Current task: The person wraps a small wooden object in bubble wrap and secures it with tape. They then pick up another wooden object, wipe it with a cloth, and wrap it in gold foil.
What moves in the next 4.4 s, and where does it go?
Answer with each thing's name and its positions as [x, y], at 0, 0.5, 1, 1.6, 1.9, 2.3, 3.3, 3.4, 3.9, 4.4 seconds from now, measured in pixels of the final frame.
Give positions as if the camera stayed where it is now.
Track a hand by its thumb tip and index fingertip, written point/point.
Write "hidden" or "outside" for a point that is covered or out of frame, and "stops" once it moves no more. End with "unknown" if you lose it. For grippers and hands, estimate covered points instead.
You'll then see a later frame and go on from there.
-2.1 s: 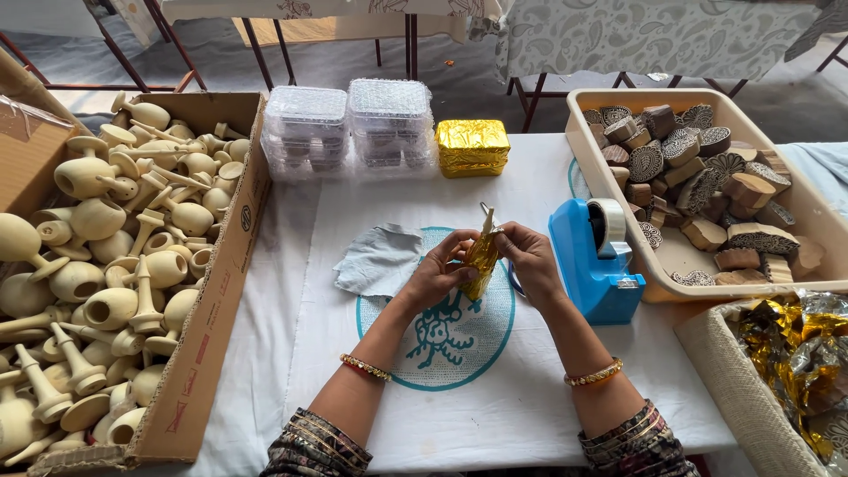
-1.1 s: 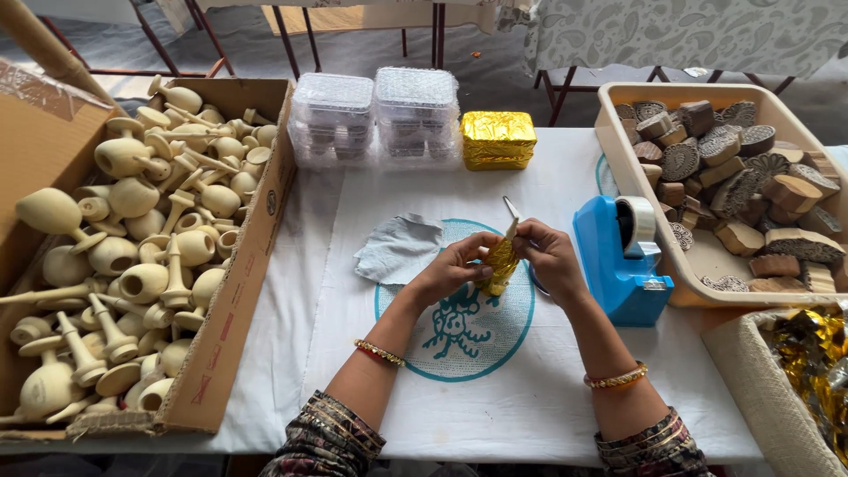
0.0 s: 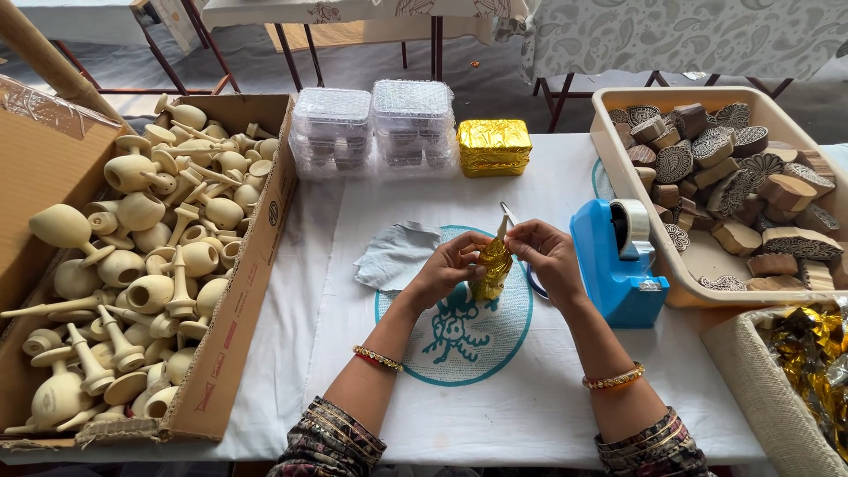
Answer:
pale wooden bulb with long spindle: [494, 257] [487, 240] [461, 229] [466, 226] [473, 228] [480, 229] [490, 244] stops
gold and silver foil sheet: [492, 268] [486, 249] [464, 237] [470, 234] [475, 235] [482, 237] [487, 251] stops
left hand: [488, 274]/[495, 247] [488, 252]/[488, 227] [451, 227]/[450, 211] [466, 233]/[455, 213] [475, 237]/[464, 217] [478, 241]/[472, 216] [485, 257]/[489, 231] [483, 258]/[490, 233] [493, 266]/[477, 209] [474, 242]/[468, 201]
right hand: [509, 246]/[508, 238] [498, 242]/[507, 221] [475, 269]/[476, 254] [458, 275]/[480, 255] [486, 259]/[495, 250] [491, 263]/[498, 257] [483, 273]/[486, 235] [481, 272]/[486, 235] [476, 272]/[501, 209] [521, 229]/[506, 215]

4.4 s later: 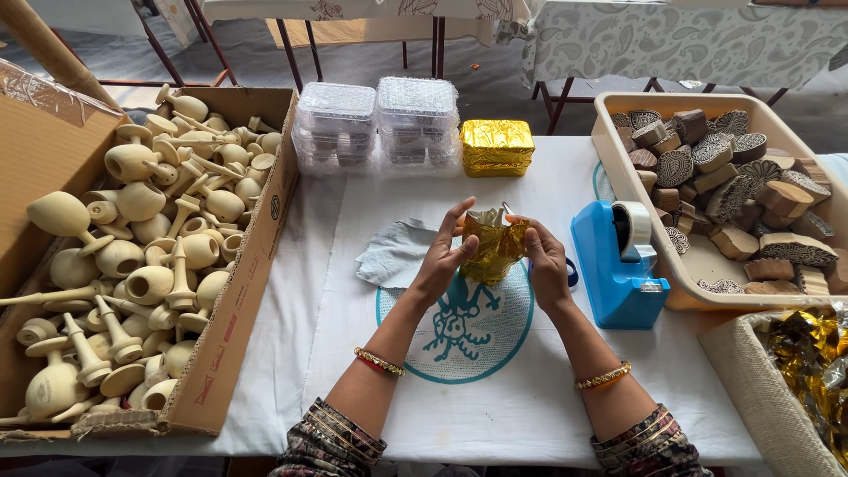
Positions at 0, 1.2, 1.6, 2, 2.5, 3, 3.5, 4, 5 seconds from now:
pale wooden bulb with long spindle: [493, 242] [519, 231] [512, 240] [498, 264] [502, 257] [496, 272] [503, 273] stops
gold and silver foil sheet: [492, 246] [456, 223] [487, 252] [509, 272] [482, 237] [487, 258] [503, 272] [503, 276] [462, 266]
left hand: [478, 244]/[473, 202] [459, 263]/[439, 189] [499, 295]/[465, 217] [487, 282]/[476, 242] [468, 262]/[464, 236] [478, 305]/[497, 260] [485, 282]/[495, 265] [493, 291]/[488, 266] [447, 267]/[448, 269]
right hand: [525, 231]/[510, 217] [499, 248]/[512, 221] [500, 250]/[517, 223] [485, 276]/[503, 256] [489, 268]/[508, 244] [485, 293]/[493, 264] [508, 306]/[503, 261] [514, 284]/[514, 271] [498, 307]/[482, 279]

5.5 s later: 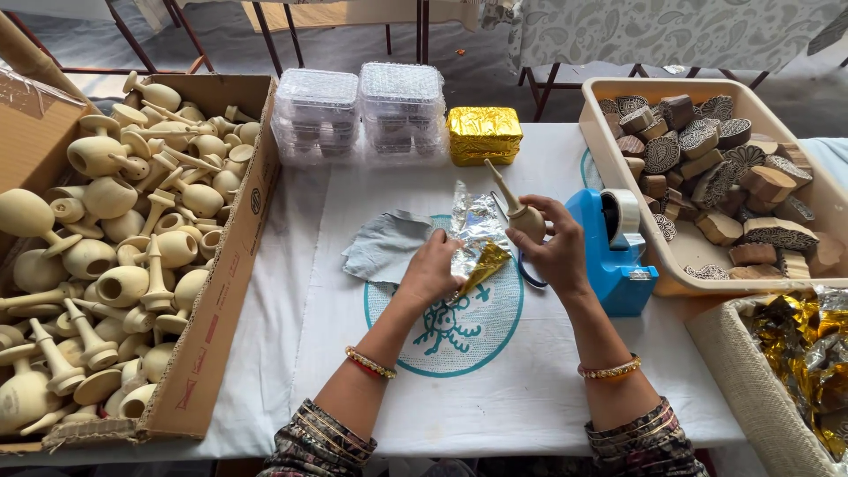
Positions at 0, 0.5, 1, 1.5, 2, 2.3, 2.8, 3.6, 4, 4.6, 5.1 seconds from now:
pale wooden bulb with long spindle: [523, 219] [485, 251] [475, 264] [482, 272] [543, 230] [496, 241] [485, 260] [487, 271] [487, 276] stops
gold and silver foil sheet: [477, 238] [473, 237] [495, 201] [488, 211] [490, 227] [513, 237] [515, 239] [498, 251] [488, 252] [493, 273] [492, 274]
left hand: [466, 282]/[464, 243] [460, 293]/[451, 246] [424, 226]/[429, 212] [470, 257]/[466, 242] [464, 273]/[473, 238] [475, 278]/[482, 275] [471, 295]/[497, 280] [476, 275]/[476, 269] [477, 271]/[476, 269] [485, 266]/[483, 255] [483, 302]/[494, 270]
right hand: [504, 234]/[517, 205] [477, 270]/[475, 238] [473, 284]/[461, 254] [479, 290]/[471, 256] [526, 254]/[523, 225] [488, 255]/[489, 224] [480, 277]/[471, 250] [483, 269]/[474, 260] [493, 275]/[492, 266] [503, 273]/[498, 266] [507, 267]/[504, 258]

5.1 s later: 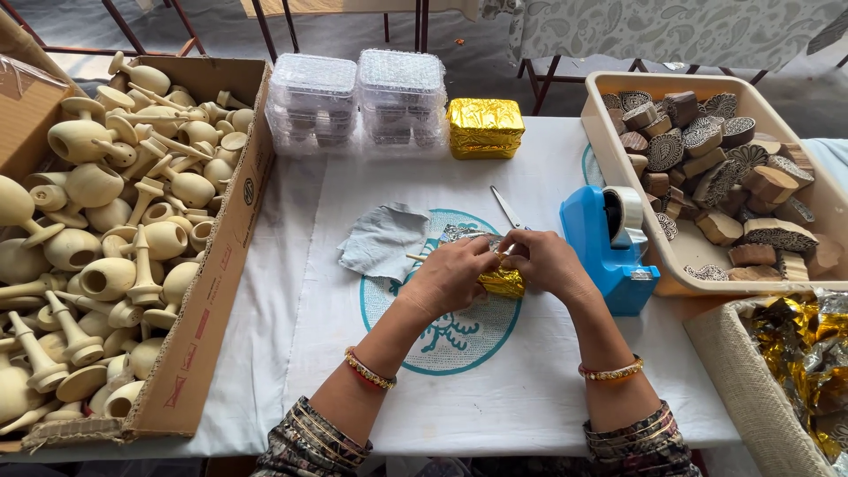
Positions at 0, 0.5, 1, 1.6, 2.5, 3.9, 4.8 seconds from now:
pale wooden bulb with long spindle: [486, 277] [488, 278] [486, 271] [484, 274] [487, 269] [479, 259] [470, 213]
gold and silver foil sheet: [490, 269] [492, 271] [492, 269] [493, 274] [494, 269] [482, 259] [476, 220]
left hand: [481, 298]/[492, 265] [480, 292]/[494, 262] [480, 285]/[491, 252] [480, 290]/[482, 259] [484, 278]/[488, 257] [476, 261]/[475, 238] [469, 228]/[472, 208]
right hand: [505, 262]/[501, 253] [498, 248]/[500, 240] [500, 250]/[496, 248] [505, 262]/[495, 259] [506, 259]/[501, 244] [474, 275]/[474, 246] [473, 241]/[495, 217]

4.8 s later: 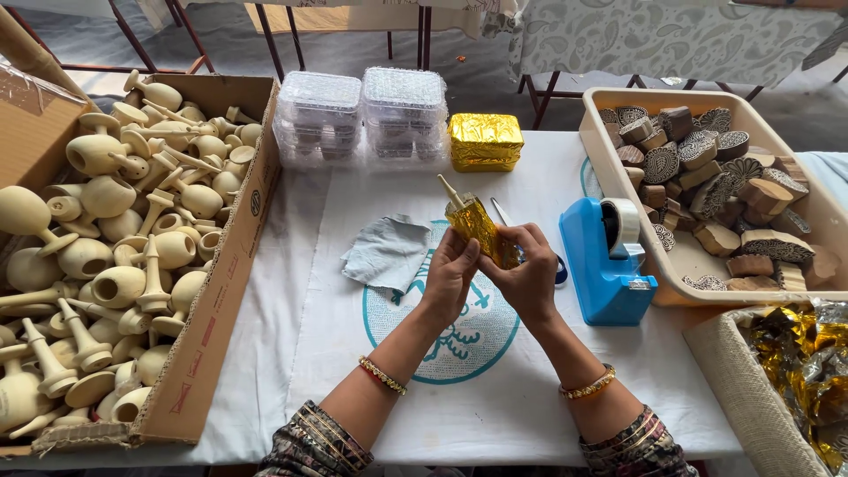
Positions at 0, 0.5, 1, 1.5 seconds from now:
left hand: [472, 240]/[474, 221] [470, 242]/[476, 223] [471, 246]/[481, 225] [490, 261]/[480, 221]

